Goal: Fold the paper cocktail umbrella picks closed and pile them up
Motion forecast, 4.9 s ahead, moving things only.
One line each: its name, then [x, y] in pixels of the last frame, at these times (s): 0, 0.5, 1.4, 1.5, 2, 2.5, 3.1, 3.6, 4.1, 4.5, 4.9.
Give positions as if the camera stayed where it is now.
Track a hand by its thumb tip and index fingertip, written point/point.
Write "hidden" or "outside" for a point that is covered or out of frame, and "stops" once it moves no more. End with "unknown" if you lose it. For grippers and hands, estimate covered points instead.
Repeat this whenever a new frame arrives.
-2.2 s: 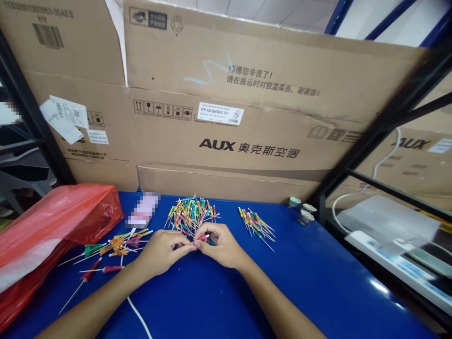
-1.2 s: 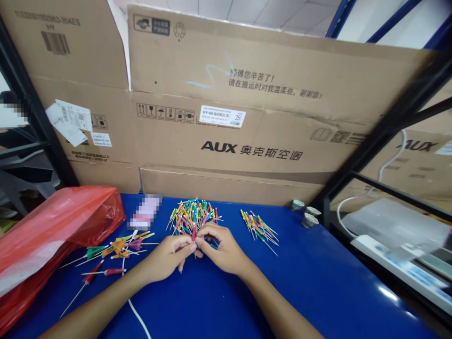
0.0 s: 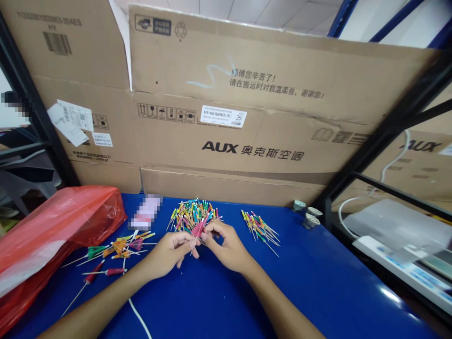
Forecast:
pink paper cocktail umbrella: [198, 229] [189, 219] [200, 231] [201, 231] [192, 228] [189, 231] [185, 229] [194, 244] [193, 244] [201, 234] [198, 232]
left hand: [195, 240]/[198, 245] [190, 229]/[193, 234] [198, 241]/[200, 248] [197, 240]/[200, 245] [185, 224]/[189, 218] [193, 236]/[193, 235] [190, 233]/[185, 235] [198, 251]/[193, 251] [197, 251]/[193, 250] [197, 243]/[200, 248] [196, 242]/[198, 245]
right hand: [203, 233]/[206, 240] [199, 234]/[193, 227] [203, 231]/[197, 230] [202, 231]/[196, 232] [194, 233]/[191, 237] [189, 243]/[189, 253] [198, 254]/[196, 256] [203, 233]/[200, 237] [199, 238]/[197, 237] [204, 228]/[204, 230] [198, 236]/[198, 240]

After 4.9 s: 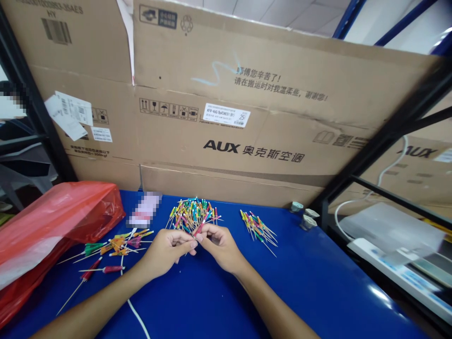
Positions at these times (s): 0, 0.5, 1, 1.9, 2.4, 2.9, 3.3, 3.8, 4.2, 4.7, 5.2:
pink paper cocktail umbrella: [198, 231] [200, 229] [232, 210] hidden hidden hidden hidden hidden hidden hidden hidden
green paper cocktail umbrella: hidden hidden hidden [207, 232] [198, 235] [200, 237] [204, 240] [196, 233] [192, 226] [198, 232] [197, 231]
left hand: [196, 241]/[197, 243] [195, 241]/[196, 247] [189, 232]/[193, 229] [191, 234]/[193, 234] [194, 240]/[199, 236] [194, 242]/[194, 240] [195, 245]/[197, 248] [189, 236]/[189, 237] [189, 230]/[191, 232] [196, 242]/[196, 243] [196, 240]/[198, 243]
right hand: [198, 235]/[198, 238] [199, 235]/[198, 236] [233, 208]/[230, 208] [210, 235]/[214, 238] [199, 240]/[203, 251] [197, 243]/[198, 240] [199, 243]/[198, 244] [212, 231]/[212, 234] [201, 239]/[197, 239] [204, 236]/[208, 242] [202, 236]/[203, 239]

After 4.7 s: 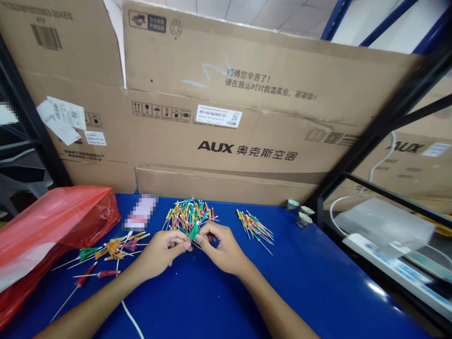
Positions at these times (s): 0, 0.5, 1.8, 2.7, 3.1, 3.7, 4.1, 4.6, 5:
green paper cocktail umbrella: [194, 233] [192, 232] [195, 236] [181, 235] [182, 230] [177, 226] [178, 226] [191, 247] [191, 245]
left hand: [191, 243]/[192, 244] [191, 241]/[194, 244] [194, 246]/[191, 253] [180, 224]/[182, 226] [187, 236]/[186, 238] [182, 229]/[177, 233] [184, 231]/[179, 234] [194, 256]/[187, 261] [194, 253]/[186, 261]
right hand: [199, 236]/[203, 243] [197, 237]/[198, 240] [194, 238]/[190, 237] [183, 246]/[185, 250] [188, 241]/[184, 250] [197, 254]/[191, 258] [193, 254]/[192, 259] [199, 233]/[197, 236] [200, 237]/[197, 239]

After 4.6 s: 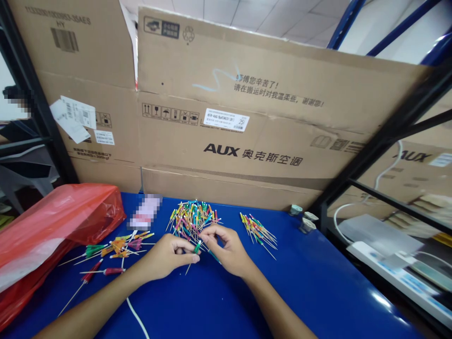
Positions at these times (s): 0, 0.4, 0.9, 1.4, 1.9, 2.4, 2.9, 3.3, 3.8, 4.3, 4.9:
right hand: [205, 235]/[202, 237] [206, 238]/[202, 240] [217, 236]/[216, 242] [222, 265]/[220, 265] [228, 277]/[226, 272] [217, 253]/[214, 259] [211, 251]/[206, 252] [212, 255]/[204, 259] [208, 238]/[204, 241] [204, 245]/[201, 242] [201, 242]/[198, 242]

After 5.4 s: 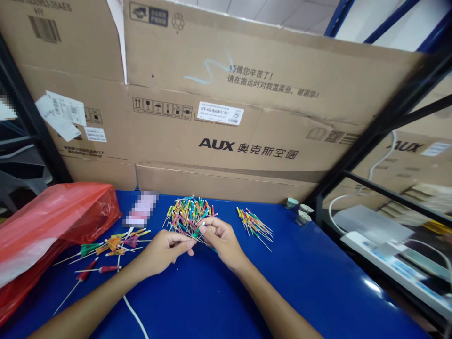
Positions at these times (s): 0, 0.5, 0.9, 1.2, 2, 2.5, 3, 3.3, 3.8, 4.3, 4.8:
green paper cocktail umbrella: [198, 232] [195, 230] [196, 228] [195, 230] [255, 208] hidden hidden hidden hidden hidden hidden
yellow paper cocktail umbrella: hidden hidden hidden hidden hidden hidden hidden [220, 215] [204, 214] [173, 200] [193, 220]
left hand: [194, 242]/[194, 250] [191, 241]/[191, 249] [192, 241]/[192, 247] [192, 242]/[191, 248] [189, 239]/[191, 234] [189, 239]/[192, 236] [189, 239]/[192, 235] [190, 239]/[192, 235] [188, 229]/[190, 230] [175, 200]/[181, 200] [190, 225]/[189, 222]
right hand: [200, 227]/[200, 226] [193, 236]/[192, 239] [196, 232]/[197, 235] [194, 240]/[192, 238] [248, 206]/[252, 206] [252, 215]/[255, 215] [225, 216]/[224, 210] [224, 213]/[224, 217] [213, 207]/[210, 212] [186, 220]/[185, 222] [196, 219]/[195, 217]

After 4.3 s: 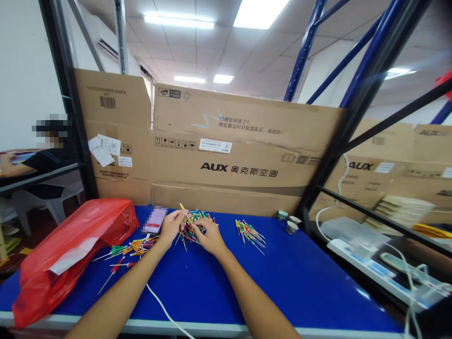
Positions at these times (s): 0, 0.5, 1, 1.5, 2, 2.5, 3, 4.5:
yellow paper cocktail umbrella: [184, 210] [199, 225] [205, 225] [190, 212] [198, 221] [199, 222] [199, 220] [191, 215]
left hand: [186, 209]/[189, 211] [197, 229]/[196, 228] [197, 228]/[199, 228] [188, 217]/[190, 218] [197, 226]/[199, 228] [198, 228]/[199, 231] [198, 228]/[199, 229] [194, 221]/[196, 223]
right hand: [194, 225]/[193, 227] [202, 223]/[201, 223] [199, 226]/[199, 226] [199, 249]/[196, 250] [201, 224]/[200, 223] [202, 224]/[202, 227] [201, 224]/[201, 228] [199, 225]/[195, 221]

